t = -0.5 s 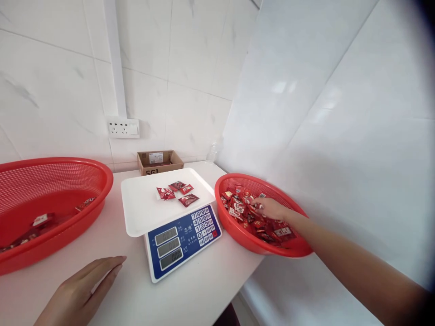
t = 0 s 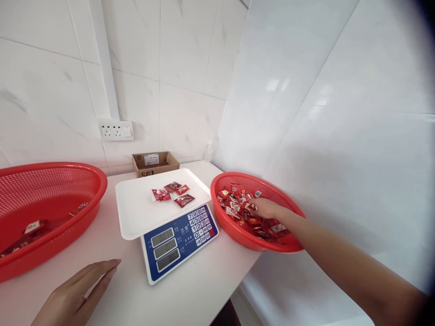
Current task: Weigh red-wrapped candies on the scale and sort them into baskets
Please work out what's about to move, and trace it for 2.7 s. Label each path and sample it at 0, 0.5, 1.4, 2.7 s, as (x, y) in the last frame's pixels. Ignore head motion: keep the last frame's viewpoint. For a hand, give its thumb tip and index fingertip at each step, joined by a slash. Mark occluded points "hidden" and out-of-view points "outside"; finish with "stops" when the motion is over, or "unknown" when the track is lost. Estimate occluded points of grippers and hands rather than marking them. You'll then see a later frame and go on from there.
handful of dark red candies: (250, 207) (240, 206) (194, 180) (177, 198)
right hand: (252, 213)/(248, 205) (243, 210)/(236, 203) (194, 186)/(193, 182) (176, 196)/(171, 179)

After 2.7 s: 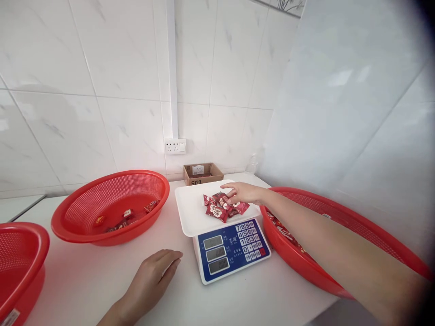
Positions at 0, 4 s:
left hand: (176, 263)/(183, 258) (240, 221)/(233, 196)

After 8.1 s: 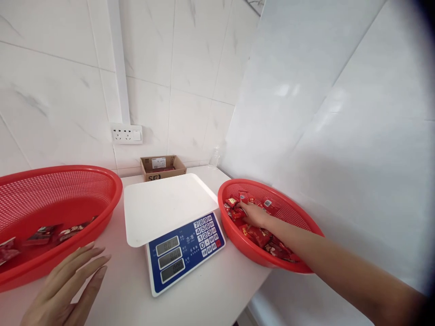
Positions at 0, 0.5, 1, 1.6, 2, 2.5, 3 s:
handful of red candy packets: hidden hidden (240, 222) (252, 197) (205, 185) (174, 198) (170, 206)
right hand: (242, 221)/(236, 207) (243, 206)/(241, 206) (238, 234)/(231, 219) (253, 197)/(247, 197) (205, 181)/(200, 179) (173, 182)/(171, 178) (181, 206)/(172, 197)

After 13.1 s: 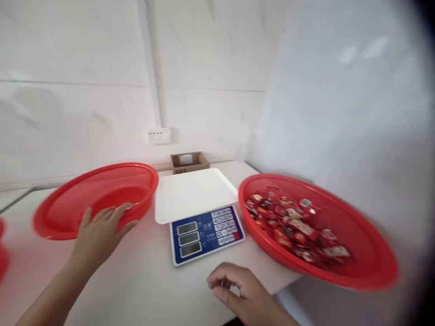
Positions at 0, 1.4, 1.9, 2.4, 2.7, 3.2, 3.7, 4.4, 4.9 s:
red plastic basket: (99, 199) (116, 201) stops
handful of red and orange candies: hidden hidden (275, 222) (269, 177) (186, 179) (162, 202) stops
small red-wrapped candy: hidden hidden hidden hidden hidden (172, 193) (172, 193) (172, 193) (199, 175)
right hand: (220, 281)/(211, 281) (281, 224)/(271, 217) (277, 230)/(271, 224) (269, 182)/(267, 178) (206, 179)/(203, 173) (194, 182)/(192, 177) (195, 185)/(194, 182) (174, 194)/(175, 188) (197, 180)/(199, 177)

